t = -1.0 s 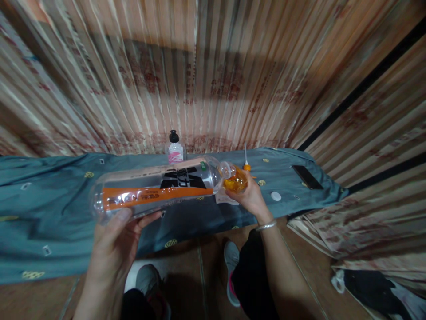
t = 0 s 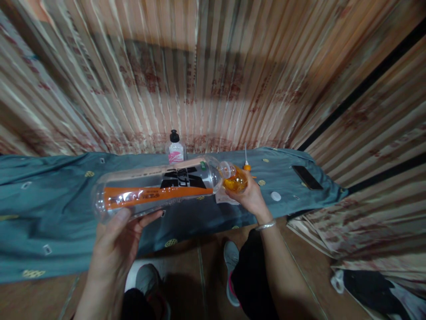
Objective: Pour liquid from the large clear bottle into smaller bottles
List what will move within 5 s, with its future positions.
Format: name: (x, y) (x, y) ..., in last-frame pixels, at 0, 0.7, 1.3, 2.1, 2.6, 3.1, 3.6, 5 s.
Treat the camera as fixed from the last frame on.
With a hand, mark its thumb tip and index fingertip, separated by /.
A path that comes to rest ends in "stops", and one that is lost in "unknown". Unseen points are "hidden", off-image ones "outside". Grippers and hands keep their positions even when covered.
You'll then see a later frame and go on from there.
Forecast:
left hand: (133, 205)/(131, 197) (136, 211)/(132, 188) (135, 210)/(129, 185) (133, 209)/(135, 193) (134, 207)/(135, 189) (134, 208)/(136, 204) (134, 206)/(134, 189) (135, 206)/(132, 186)

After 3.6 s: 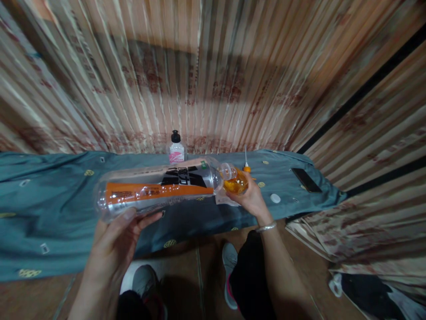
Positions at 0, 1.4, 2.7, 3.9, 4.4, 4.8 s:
left hand: (135, 206)/(135, 188) (137, 205)/(133, 186) (141, 205)/(137, 191) (144, 204)/(139, 189) (140, 205)/(138, 194) (139, 206)/(137, 190)

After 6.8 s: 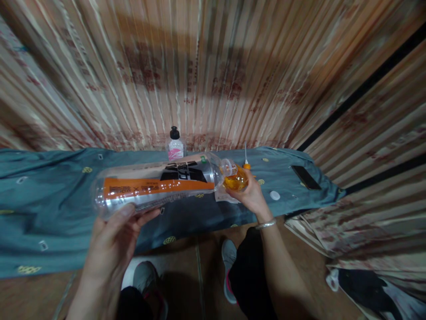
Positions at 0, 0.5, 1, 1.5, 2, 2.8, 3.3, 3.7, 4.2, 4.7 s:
left hand: (140, 203)/(133, 187) (142, 202)/(130, 182) (142, 202)/(133, 182) (139, 201)/(131, 183) (140, 200)/(135, 185) (133, 202)/(130, 184) (134, 200)/(130, 181) (133, 200)/(132, 180) (137, 201)/(137, 181) (135, 197)/(129, 169)

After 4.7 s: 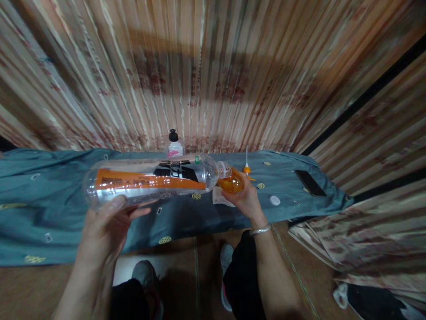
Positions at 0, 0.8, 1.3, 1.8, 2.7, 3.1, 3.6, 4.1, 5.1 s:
large clear bottle with orange and black label: (154, 179) (156, 179) (156, 178) (157, 178) (158, 179) (159, 179) (160, 179) (160, 178) (180, 176)
small orange bottle: (231, 181) (232, 182) (232, 182) (232, 183) (233, 183) (234, 182) (234, 182) (234, 182) (240, 183)
left hand: (127, 196)/(126, 169) (131, 196)/(121, 163) (132, 198)/(121, 162) (134, 195)/(121, 161) (137, 196)/(124, 162) (140, 195)/(122, 161) (141, 196)/(127, 163) (140, 195)/(123, 161) (158, 192)/(156, 175)
right hand: (222, 191)/(231, 173) (223, 191)/(232, 173) (223, 191)/(232, 174) (223, 191)/(232, 174) (223, 191)/(233, 173) (223, 191)/(233, 173) (223, 190)/(233, 173) (224, 191)/(234, 174) (228, 190)/(240, 175)

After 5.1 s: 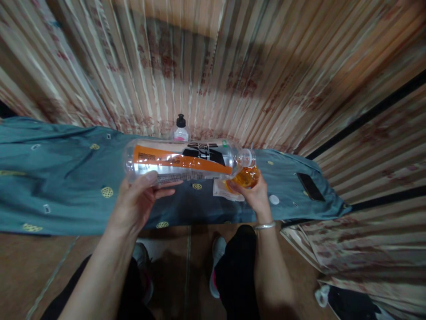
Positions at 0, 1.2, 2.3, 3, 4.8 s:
large clear bottle with orange and black label: (186, 161) (203, 171) (191, 167) (193, 166) (160, 165)
left hand: (164, 173)/(161, 157) (177, 178)/(179, 172) (168, 179)/(184, 177) (172, 181)/(186, 176) (173, 193)/(177, 187)
right hand: (231, 182)/(244, 169) (232, 179)/(244, 168) (235, 177)/(248, 169) (241, 177)/(271, 162) (174, 204)/(186, 173)

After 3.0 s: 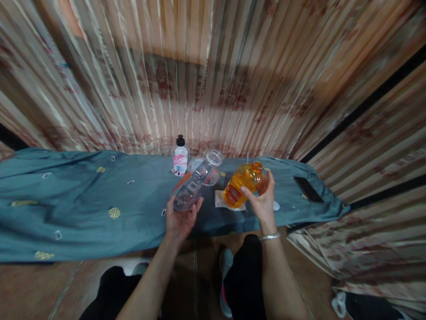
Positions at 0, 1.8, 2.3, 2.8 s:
large clear bottle with orange and black label: (195, 181) (165, 183) stops
left hand: (176, 196)/(189, 191) (178, 208)/(181, 201) (242, 207)/(215, 177) (250, 197)/(232, 173)
right hand: (241, 187)/(267, 170) (180, 219)/(189, 189) (258, 208)/(257, 197) (256, 181)/(247, 170)

